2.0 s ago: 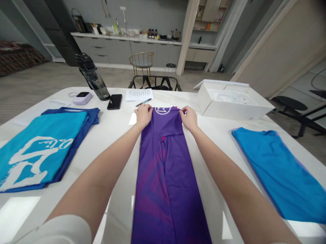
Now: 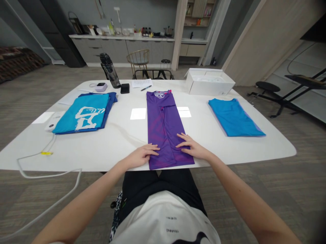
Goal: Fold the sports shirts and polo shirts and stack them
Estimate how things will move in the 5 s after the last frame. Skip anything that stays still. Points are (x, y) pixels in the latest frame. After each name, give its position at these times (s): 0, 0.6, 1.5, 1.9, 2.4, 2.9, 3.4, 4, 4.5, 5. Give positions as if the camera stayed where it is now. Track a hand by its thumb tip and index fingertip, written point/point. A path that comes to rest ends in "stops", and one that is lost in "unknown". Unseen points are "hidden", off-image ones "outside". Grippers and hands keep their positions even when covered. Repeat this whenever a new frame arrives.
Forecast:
purple sports shirt: (166, 129) (165, 128) (164, 116) (163, 109) (161, 104) stops
left hand: (150, 155)/(160, 156) (152, 157)/(159, 157) (156, 112)/(158, 115) (153, 96)/(157, 98) (149, 89)/(147, 84) (160, 96)/(158, 94) (160, 98)/(158, 95) (162, 98)/(164, 95) (161, 114)/(160, 109) (147, 118)/(150, 115)
right hand: (181, 150)/(176, 147) (188, 154)/(183, 152) (177, 113)/(176, 118) (172, 96)/(170, 99) (169, 91)/(169, 89) (165, 91)/(165, 88) (162, 100)/(164, 97) (167, 109)/(168, 104) (166, 109)/(168, 104) (175, 115)/(172, 112)

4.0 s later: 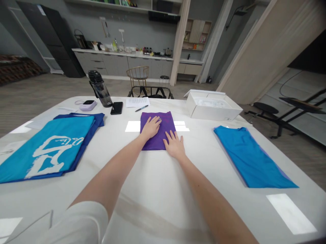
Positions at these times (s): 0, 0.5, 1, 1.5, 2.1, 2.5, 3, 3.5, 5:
purple sports shirt: (159, 132) (159, 132) (159, 132) (158, 132) (158, 149) (159, 160) (160, 159) (160, 160) outside
left hand: (160, 125)/(163, 121) (157, 148)/(157, 139) (139, 153)/(144, 147) (140, 150)/(138, 153) (136, 177)/(131, 182) (137, 192)/(127, 197) (138, 142)/(134, 138) (148, 137)/(144, 136) (303, 160)/(310, 161)
right hand: (165, 140)/(167, 132) (165, 139)/(167, 132) (175, 150)/(173, 145) (178, 148)/(179, 151) (184, 174)/(188, 176) (187, 190)/(194, 191) (176, 141)/(178, 140) (171, 139)/(173, 139) outside

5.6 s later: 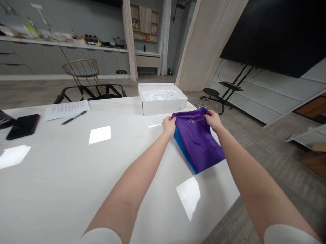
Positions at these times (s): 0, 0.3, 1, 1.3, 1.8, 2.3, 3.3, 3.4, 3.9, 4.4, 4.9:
turquoise shirt with white print: outside outside outside outside outside outside outside outside (52, 202) (75, 207) (76, 213)
left hand: (174, 119)/(174, 119) (181, 132)/(180, 126) (165, 157)/(168, 155) (127, 168)/(131, 167) (1, 187)/(12, 177) outside (18, 173)/(25, 173) (52, 179)/(59, 181) (69, 171)/(65, 162) (108, 150)/(106, 140) (124, 149)/(122, 142)
right hand: (203, 116)/(203, 113) (191, 124)/(194, 117) (183, 150)/(181, 148) (141, 161)/(142, 161) (59, 182)/(67, 180) (59, 182)/(65, 181) (112, 164)/(119, 163) (112, 164)/(119, 162) (101, 188)/(102, 175) outside/(105, 225) outside

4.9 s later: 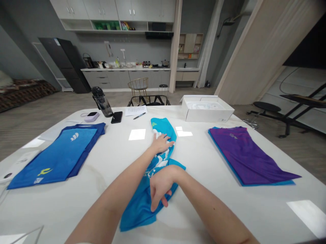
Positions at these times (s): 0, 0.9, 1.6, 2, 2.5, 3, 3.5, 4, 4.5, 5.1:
turquoise shirt with white print: (157, 168) (149, 169) (146, 167) (145, 167) (148, 167) (147, 165) (154, 154) (155, 152) (158, 146) (156, 145)
left hand: (174, 143)/(171, 138) (136, 135)/(133, 129) (120, 128)/(120, 128) (106, 136)/(105, 133) (131, 136)/(132, 133) (131, 134)/(132, 132) (138, 139)/(132, 132) (141, 138)/(135, 131) (143, 132)/(138, 126) (142, 131)/(138, 127)
right hand: (155, 216)/(162, 208) (163, 154)/(162, 147) (160, 164)/(163, 164) (153, 160)/(159, 163) (137, 131)/(144, 132) (165, 126)/(166, 129) (198, 132)/(199, 129) (167, 131)/(171, 127) (168, 127)/(171, 123) (168, 152)/(171, 148)

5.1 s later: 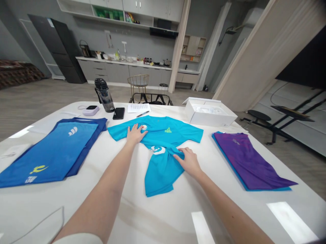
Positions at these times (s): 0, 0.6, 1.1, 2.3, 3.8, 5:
turquoise shirt with white print: (162, 146) (161, 145) (156, 151) (155, 164) (157, 171) (157, 171)
left hand: (147, 131)/(143, 126) (160, 159)/(169, 148) (139, 192)/(148, 188) (129, 218)/(132, 207) (147, 194)/(146, 174) (134, 127)/(131, 125)
right hand: (175, 155)/(177, 150) (175, 158)/(173, 155) (166, 188)/(165, 186) (205, 210)/(207, 204) (183, 193)/(182, 175) unknown

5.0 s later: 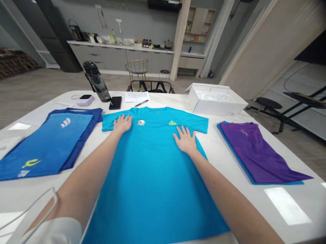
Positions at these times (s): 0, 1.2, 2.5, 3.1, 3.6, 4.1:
turquoise shirt with white print: (155, 163) (167, 153) (154, 153) (153, 153) (148, 156) (148, 164)
left hand: (131, 117)/(129, 115) (165, 107)/(165, 107) (151, 109)/(148, 112) (147, 117)/(147, 120) (135, 111)/(133, 110) (146, 127)/(145, 120)

